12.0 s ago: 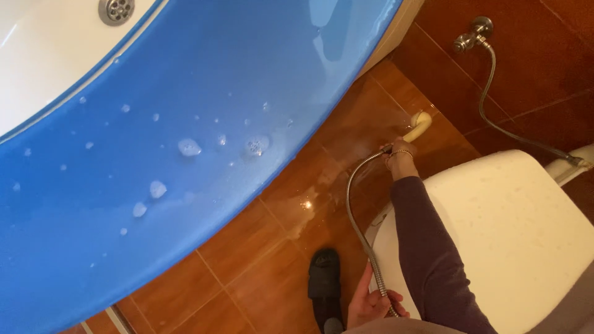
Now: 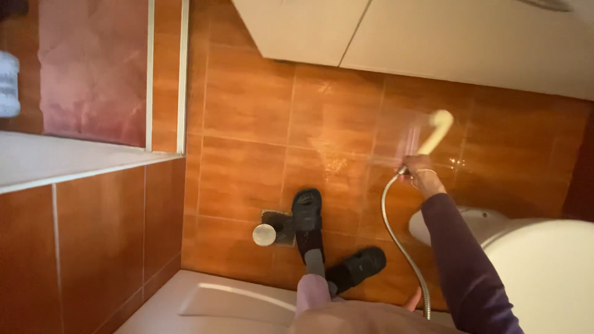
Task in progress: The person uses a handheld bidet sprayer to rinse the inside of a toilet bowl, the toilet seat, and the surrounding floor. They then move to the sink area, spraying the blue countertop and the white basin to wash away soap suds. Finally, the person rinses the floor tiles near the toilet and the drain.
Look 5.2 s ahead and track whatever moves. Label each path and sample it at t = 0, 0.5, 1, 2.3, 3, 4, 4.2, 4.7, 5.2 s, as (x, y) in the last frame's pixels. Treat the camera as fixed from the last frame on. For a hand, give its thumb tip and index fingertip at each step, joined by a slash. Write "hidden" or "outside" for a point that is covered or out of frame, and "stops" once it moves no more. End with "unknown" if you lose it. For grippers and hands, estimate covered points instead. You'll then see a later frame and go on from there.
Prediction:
cream handheld shower sprayer with metal hose: (433, 137) (517, 154) outside (563, 296) outside outside outside (451, 285) (433, 293)
right hand: (403, 161)/(404, 161) (477, 171)/(476, 174) (560, 193)/(574, 203) (520, 303)/(533, 314) outside outside outside (407, 292)/(419, 309) outside

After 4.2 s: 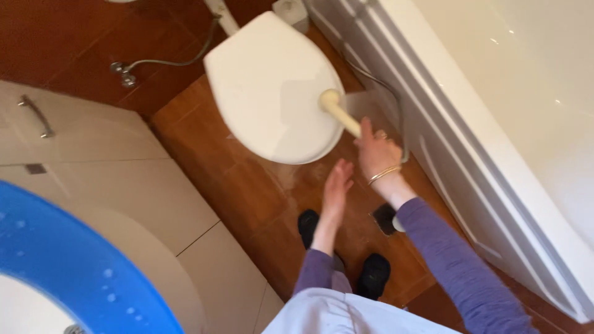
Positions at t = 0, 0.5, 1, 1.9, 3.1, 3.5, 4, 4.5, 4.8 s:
cream handheld shower sprayer with metal hose: (343, 115) (319, 164) (342, 208) (241, 229) (232, 212) (236, 180) (281, 175) (285, 191) (263, 211)
round metal drain cover: (398, 224) (398, 224) (398, 224) (398, 224) (381, 216) (384, 227) (382, 231) (370, 241) (368, 242)
left hand: (339, 168)/(345, 161) (329, 167)/(335, 168) (352, 224)/(358, 226) (242, 228)/(255, 225) (234, 211)/(244, 210) (237, 179)/(248, 180) (281, 174)/(291, 178) (284, 188)/(293, 194) (262, 208)/(272, 211)
right hand: (357, 144)/(368, 122) (354, 196)/(357, 173) (366, 128)/(359, 121) (396, 232)/(394, 231) (377, 232)/(376, 212) (383, 238)/(378, 221) (372, 241)/(384, 219) (360, 250)/(370, 227) (359, 253)/(370, 233)

